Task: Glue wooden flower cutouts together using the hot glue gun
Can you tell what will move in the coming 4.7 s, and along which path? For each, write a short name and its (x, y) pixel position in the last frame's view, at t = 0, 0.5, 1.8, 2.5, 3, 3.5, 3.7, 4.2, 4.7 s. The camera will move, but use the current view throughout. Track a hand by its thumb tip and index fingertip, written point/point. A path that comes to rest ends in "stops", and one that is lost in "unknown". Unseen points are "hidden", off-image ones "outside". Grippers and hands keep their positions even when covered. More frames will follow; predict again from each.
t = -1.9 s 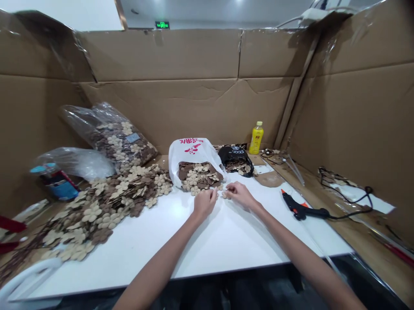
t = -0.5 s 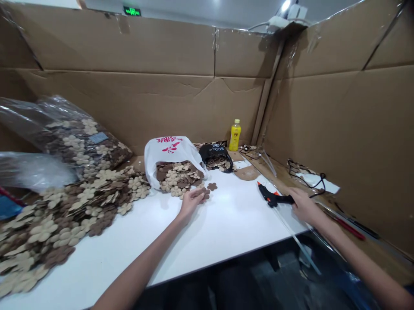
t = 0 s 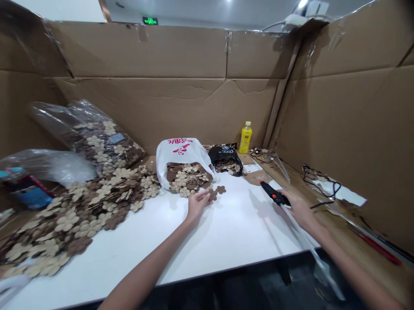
black and orange hot glue gun: (277, 196) (233, 204) (233, 202) (253, 202) (287, 206) stops
small brown wooden cutout: hidden hidden hidden hidden hidden hidden hidden (229, 172) (213, 185)
right hand: (281, 205)/(274, 195) (236, 209)/(237, 211) (236, 208)/(238, 210) (260, 213)/(253, 203) (305, 214)/(294, 201) (239, 183)/(232, 179) (226, 175)/(227, 173) (231, 172)/(228, 171) (216, 185)/(216, 184)

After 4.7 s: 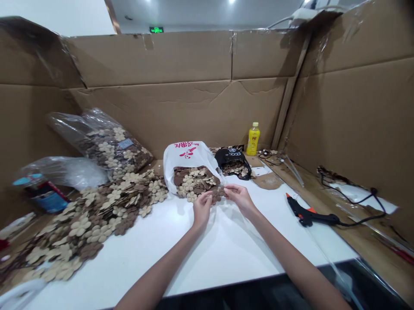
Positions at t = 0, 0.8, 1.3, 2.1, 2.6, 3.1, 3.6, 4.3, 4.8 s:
wooden flower cutout: hidden hidden hidden hidden hidden hidden (208, 185) (210, 195) (215, 195)
left hand: (213, 196)/(213, 192) (214, 195)/(214, 193) (217, 197)/(213, 193) (217, 196)/(214, 195) (212, 195)/(209, 193) (225, 216)/(224, 206) (228, 219)/(236, 215) (212, 200)/(212, 191) (214, 199)/(213, 194)
right hand: (225, 190)/(224, 188) (218, 194)/(223, 194) (219, 193)/(219, 189) (218, 192)/(216, 195) (220, 187)/(219, 191) (108, 191)/(113, 192) (211, 185)/(209, 188) (214, 202)/(208, 197) (214, 202)/(215, 186)

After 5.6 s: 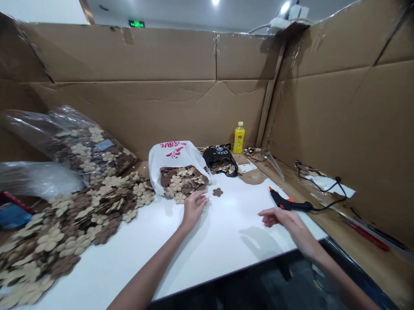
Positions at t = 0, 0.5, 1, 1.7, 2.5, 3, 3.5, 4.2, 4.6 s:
black and orange hot glue gun: (283, 202) (284, 203) (278, 190) (229, 200) (228, 201) (228, 200) (229, 200) (280, 198) (284, 201)
left hand: (209, 199)/(208, 194) (207, 204)/(206, 201) (204, 204)/(208, 199) (206, 195)/(207, 194) (206, 195)/(207, 195) (207, 196)/(208, 194) (206, 195)/(206, 192) (201, 193)/(200, 190) (201, 193)/(200, 191)
right hand: (275, 209)/(260, 216) (303, 211)/(286, 195) (280, 197)/(275, 187) (233, 207)/(233, 207) (232, 208)/(233, 208) (233, 208)/(233, 206) (232, 207)/(233, 206) (292, 205)/(285, 196) (297, 203)/(288, 198)

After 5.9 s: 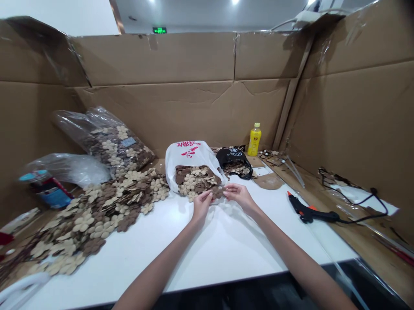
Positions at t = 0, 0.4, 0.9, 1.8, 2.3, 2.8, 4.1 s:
wooden flower cutout: (216, 194) (217, 193) (221, 194) (219, 194) (204, 175) hidden hidden
small brown wooden cutout: (221, 189) (219, 191) (222, 193) (220, 193) (204, 175) hidden hidden
right hand: (223, 194)/(224, 190) (221, 195)/(225, 192) (220, 195)/(224, 193) (220, 192)/(216, 193) (199, 177)/(200, 183) (160, 170)/(158, 170) (227, 196)/(231, 191)

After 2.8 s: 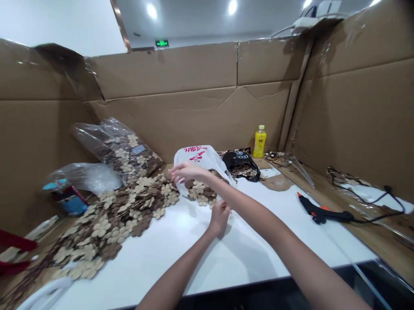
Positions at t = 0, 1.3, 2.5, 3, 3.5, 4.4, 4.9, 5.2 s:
black and orange hot glue gun: (317, 213) (317, 213) (302, 197) (253, 204) (252, 205) (292, 204) (308, 206) (310, 205)
wooden flower cutout: hidden (239, 195) (230, 202) (230, 200) stops
right hand: (173, 175)/(170, 175) (237, 198)/(240, 193) (302, 205)/(297, 200) (256, 212)/(259, 214) (256, 213)/(260, 214) (302, 211)/(298, 205) (327, 210)/(318, 204) (269, 189)/(263, 186)

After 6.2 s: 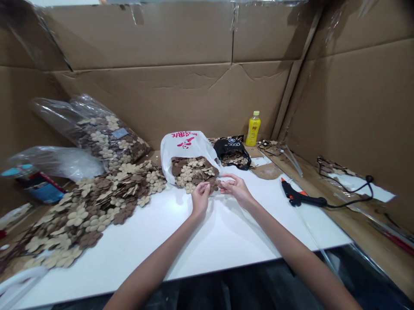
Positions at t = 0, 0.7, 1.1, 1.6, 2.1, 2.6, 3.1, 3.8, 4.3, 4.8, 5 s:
wooden flower cutout: hidden hidden hidden hidden hidden hidden hidden hidden (200, 195) (213, 185) (220, 189)
left hand: (211, 184)/(210, 184) (212, 185)/(212, 184) (213, 185)/(212, 185) (216, 187)/(213, 186) (218, 188)/(213, 186) (218, 188)/(213, 186) (218, 189)/(213, 186) (224, 206)/(223, 203) (228, 210)/(231, 213) (217, 193)/(218, 189) (218, 186)/(218, 186)
right hand: (222, 183)/(223, 180) (218, 187)/(220, 186) (217, 187)/(221, 187) (218, 186)/(222, 188) (217, 187)/(215, 187) (218, 187)/(216, 192) (217, 188)/(215, 189) (142, 174)/(142, 167) (200, 200)/(203, 195) (210, 186)/(210, 183) (222, 189)/(226, 182)

